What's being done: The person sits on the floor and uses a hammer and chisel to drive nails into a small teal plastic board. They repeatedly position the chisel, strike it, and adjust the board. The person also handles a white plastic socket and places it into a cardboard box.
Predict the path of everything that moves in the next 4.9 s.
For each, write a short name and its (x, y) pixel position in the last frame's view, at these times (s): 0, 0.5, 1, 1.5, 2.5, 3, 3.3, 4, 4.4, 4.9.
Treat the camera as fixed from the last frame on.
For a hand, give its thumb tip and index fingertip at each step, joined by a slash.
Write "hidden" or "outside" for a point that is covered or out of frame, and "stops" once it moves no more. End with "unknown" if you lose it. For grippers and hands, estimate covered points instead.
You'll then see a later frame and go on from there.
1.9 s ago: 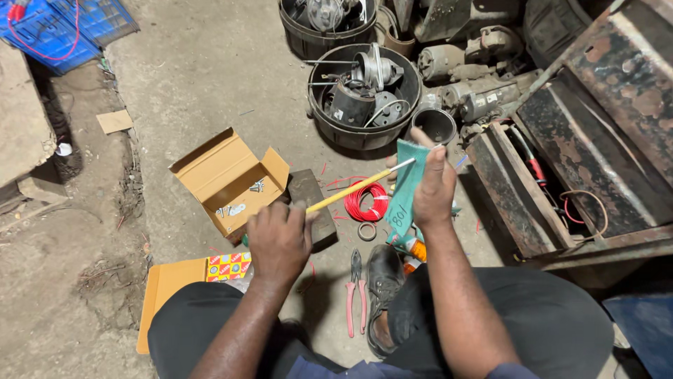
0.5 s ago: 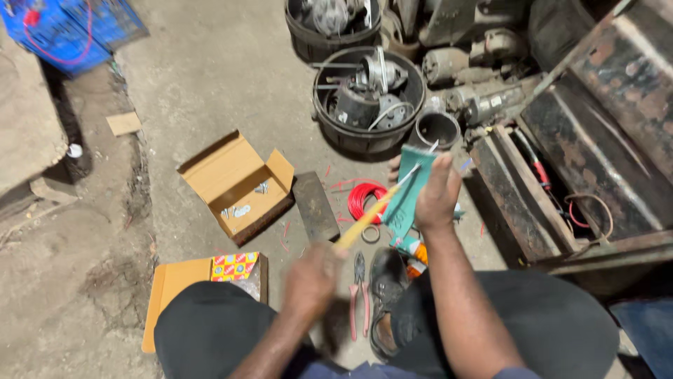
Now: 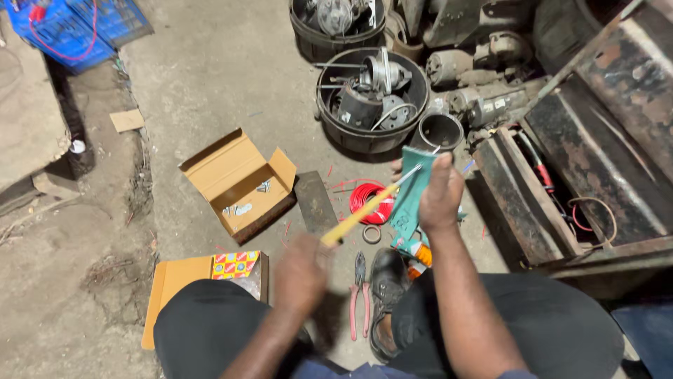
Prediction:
long screwdriver with green handle and yellow shaft: (343, 228) (336, 235) (342, 243) (340, 256) (324, 273) (240, 219) (161, 169) (285, 172) (274, 176) (243, 163)
flat teal strip marked 108: (411, 192) (410, 196) (410, 192) (405, 201) (370, 215) (482, 102) (526, 98) (323, 208) (322, 217) (314, 221)
left hand: (342, 255)/(336, 255) (338, 266)/(332, 262) (342, 267)/(323, 270) (343, 276)/(332, 287) (309, 280)/(309, 275) (256, 214)/(229, 216) (189, 176)/(201, 190) (302, 195)/(293, 192) (283, 194)/(275, 178) (252, 157)/(255, 161)
right hand: (448, 157)/(406, 161) (447, 157)/(407, 160) (444, 159)/(406, 159) (444, 160)/(412, 159) (377, 180)/(371, 185) (491, 61)/(509, 52) (529, 60)/(541, 56) (343, 210)/(344, 206) (337, 227)/(335, 225) (320, 240)/(318, 233)

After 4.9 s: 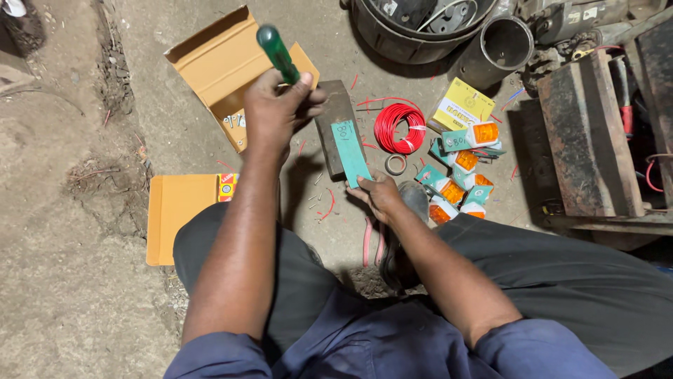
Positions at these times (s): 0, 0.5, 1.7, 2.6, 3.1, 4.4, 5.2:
long screwdriver with green handle and yellow shaft: (293, 78) (306, 92) (274, 92) (305, 114) (318, 118) (340, 130) (346, 129)
flat teal strip marked 108: (351, 153) (348, 154) (329, 148) (335, 148) (341, 153) stops
left hand: (309, 71)/(309, 77) (316, 82)/(312, 92) (297, 92)/(294, 100) (328, 121)/(315, 131) (338, 132)/(322, 140) (341, 139)/(344, 133) (346, 141)/(351, 129)
right hand: (358, 177)/(354, 168) (352, 181)/(349, 178) (351, 176)/(359, 149) (339, 178)/(358, 156) (343, 182)/(359, 157) (344, 181)/(361, 152) (362, 218)/(379, 196)

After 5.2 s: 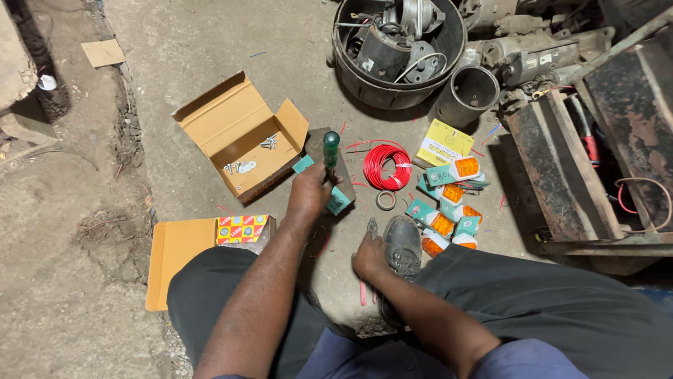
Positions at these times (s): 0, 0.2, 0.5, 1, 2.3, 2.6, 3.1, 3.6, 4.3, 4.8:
long screwdriver with green handle and yellow shaft: (330, 168) (331, 166) (327, 168) (327, 164) (347, 168) (341, 169) (341, 173) (342, 170) (349, 168) (350, 166)
pliers with pink handles: (368, 259) (366, 259) (363, 260) (372, 238) (431, 146) (374, 180) (373, 177) (374, 176) (520, 144) (443, 151)
right hand: (355, 253)/(371, 230) (362, 253)/(370, 226) (362, 254)/(373, 222) (368, 223)/(369, 224) (445, 162)/(442, 85) (404, 202)/(367, 158) (420, 201)/(369, 172) (459, 136)/(445, 106) (470, 120)/(473, 42) (430, 144)/(421, 77)

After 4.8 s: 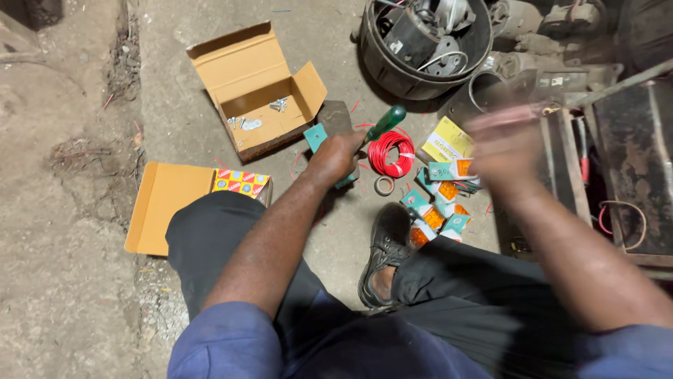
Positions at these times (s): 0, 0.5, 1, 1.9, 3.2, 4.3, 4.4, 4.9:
long screwdriver with green handle and yellow shaft: (368, 139) (367, 139) (367, 137) (347, 134) (309, 119) (312, 126) (314, 127) (321, 129)
flat teal strip marked 108: (319, 140) (319, 140) (319, 140) (319, 140) (345, 142) (340, 142) stops
pliers with pink handles: (507, 116) (427, 130) (483, 127) (359, 226) (352, 211) stops
left hand: (352, 154)/(362, 140) (351, 156)/(365, 140) (353, 154)/(364, 140) (348, 142)/(347, 130) (327, 124)/(324, 121) (335, 134)/(329, 137) (336, 134)/(329, 135) (341, 138)/(331, 139)
right hand: (473, 119)/(485, 52) (441, 169)/(436, 120) (471, 146)/(480, 92) (364, 207)/(371, 195) (341, 171)/(343, 140) (346, 180)/(342, 138) stops

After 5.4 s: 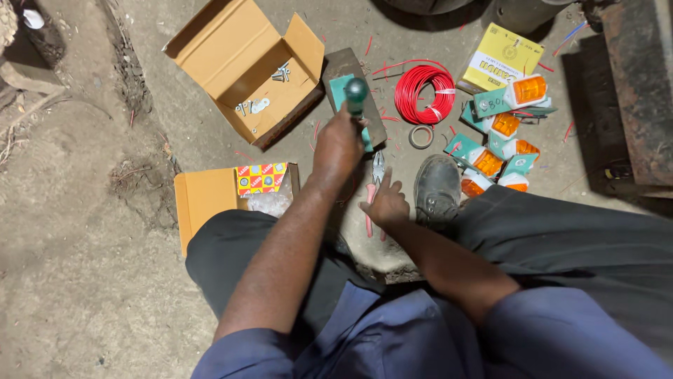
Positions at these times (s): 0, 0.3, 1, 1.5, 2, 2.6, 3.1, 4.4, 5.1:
long screwdriver with green handle and yellow shaft: (353, 114) (355, 115) (368, 124) (370, 119) (368, 120) (372, 120) (364, 114) (244, 109) (294, 121)
flat teal strip marked 108: (344, 98) (344, 98) (344, 98) (344, 98) (344, 98) (344, 98) (344, 98) (353, 110) (353, 113)
pliers with pink handles: (375, 193) (394, 201) (509, 132) outside outside (525, 100) (420, 176) (390, 200) (390, 200)
left hand: (356, 128)/(355, 111) (353, 133)/(353, 113) (356, 146)/(360, 129) (356, 146)/(361, 127) (355, 146)/(358, 128) (360, 142)/(363, 122) (350, 140)/(358, 120) (292, 100)/(282, 100) (324, 123)/(320, 122)
right hand: (361, 206)/(392, 169) (385, 203)/(389, 186) (507, 131)/(481, 53) (528, 77)/(594, 19) (454, 146)/(468, 58) (464, 120)/(481, 103) (404, 195)/(420, 155) (362, 143)/(361, 105) (361, 146)/(360, 108)

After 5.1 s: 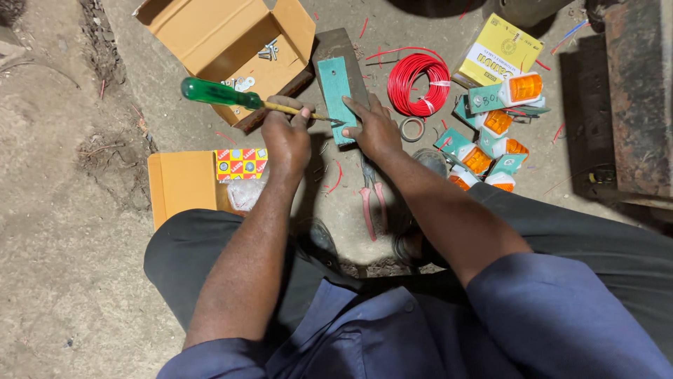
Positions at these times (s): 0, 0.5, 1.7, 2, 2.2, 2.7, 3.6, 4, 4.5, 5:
long screwdriver with green handle and yellow shaft: (273, 106) (280, 114) (346, 114) (349, 126) (348, 128) (347, 129) (351, 123) (332, 110) (335, 101) (328, 91)
flat teal strip marked 108: (339, 100) (338, 101) (327, 87) stops
pliers with pink handles: (372, 194) (372, 194) (415, 178) (442, 165) (389, 168) (605, 70) (487, 166) (392, 196) (475, 59) (432, 153)
left hand: (306, 110)/(301, 109) (308, 116)/(306, 114) (330, 139)/(337, 115) (340, 140)/(341, 131) (338, 135)/(344, 133) (334, 134)/(340, 137) (337, 144)/(347, 124) (321, 136)/(329, 103) (321, 121)/(333, 94) (314, 118)/(323, 87)
right hand: (344, 136)/(346, 96) (344, 138)/(345, 98) (402, 191)/(420, 146) (438, 167)/(419, 112) (421, 193)/(353, 132) (544, 119)/outside (438, 178)/(464, 65) (379, 198)/(393, 158) (457, 72)/(453, 61) (395, 165)/(418, 119)

